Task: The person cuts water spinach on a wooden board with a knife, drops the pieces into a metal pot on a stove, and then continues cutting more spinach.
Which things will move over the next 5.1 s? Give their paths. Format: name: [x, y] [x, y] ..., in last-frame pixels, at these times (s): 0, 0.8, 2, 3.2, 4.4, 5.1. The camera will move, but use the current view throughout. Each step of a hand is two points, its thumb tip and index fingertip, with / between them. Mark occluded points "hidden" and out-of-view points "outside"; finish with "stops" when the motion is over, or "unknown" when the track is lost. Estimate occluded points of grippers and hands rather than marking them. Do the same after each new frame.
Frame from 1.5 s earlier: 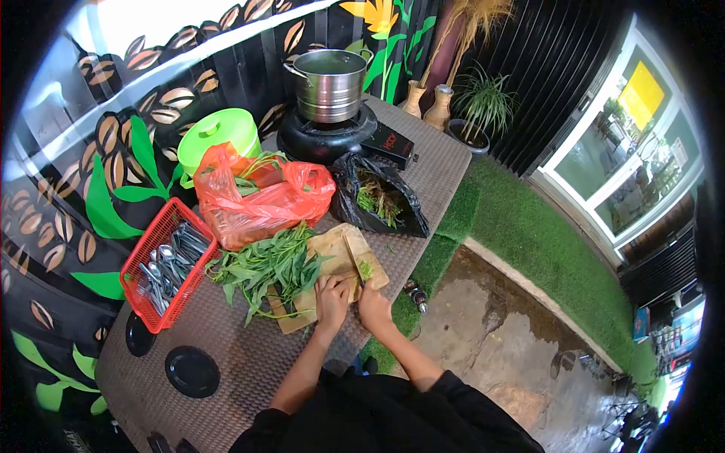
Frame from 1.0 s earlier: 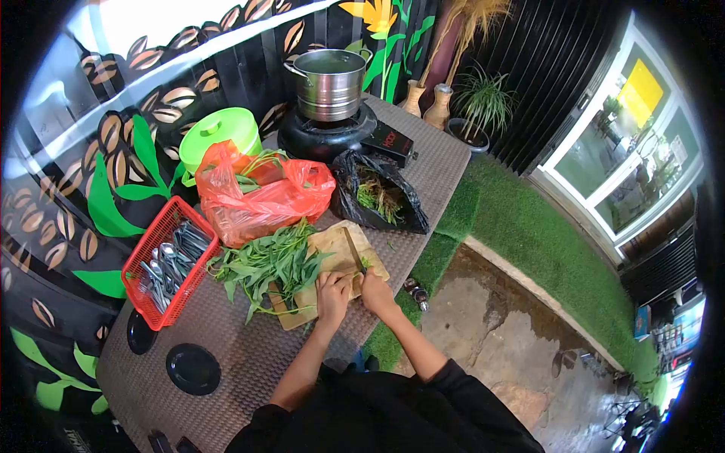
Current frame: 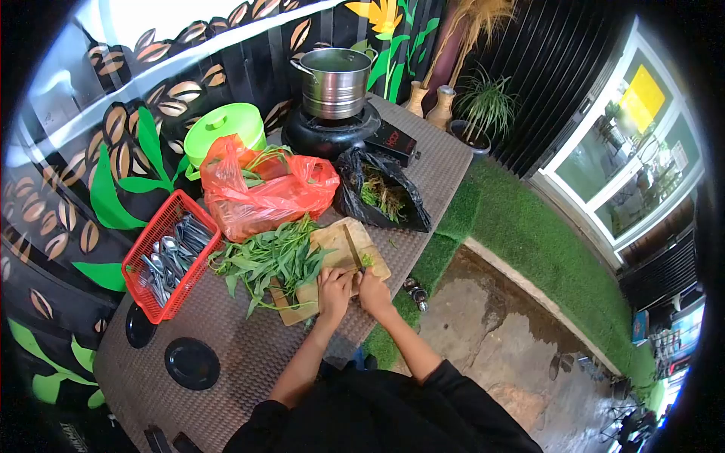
right hand: [359, 273]/[369, 275] [359, 276]/[369, 278] [353, 281]/[364, 282] [357, 278]/[366, 277] [349, 285]/[360, 289] [359, 282]/[370, 280]

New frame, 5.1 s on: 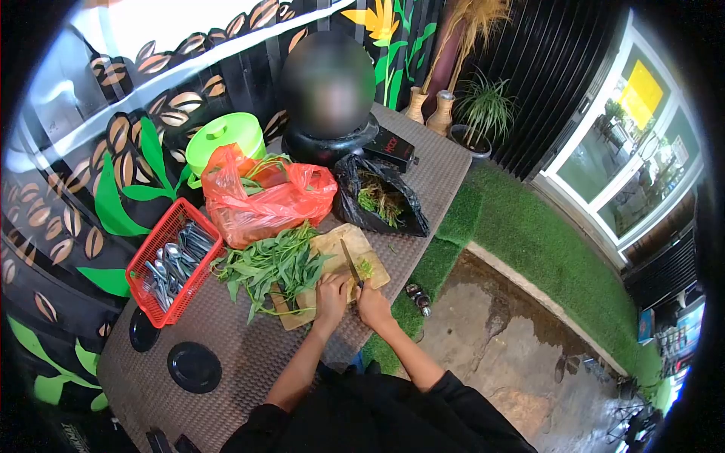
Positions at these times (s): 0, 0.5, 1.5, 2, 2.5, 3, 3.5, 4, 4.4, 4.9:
water spinach stem: [291, 313] [291, 313] [291, 313] [296, 301] [314, 291] [327, 288] stops
left hand: [346, 280]/[348, 275] [347, 277]/[345, 264] [350, 274]/[347, 266] [316, 309]/[313, 299] [335, 288]/[337, 283] [347, 282]/[348, 278] unknown

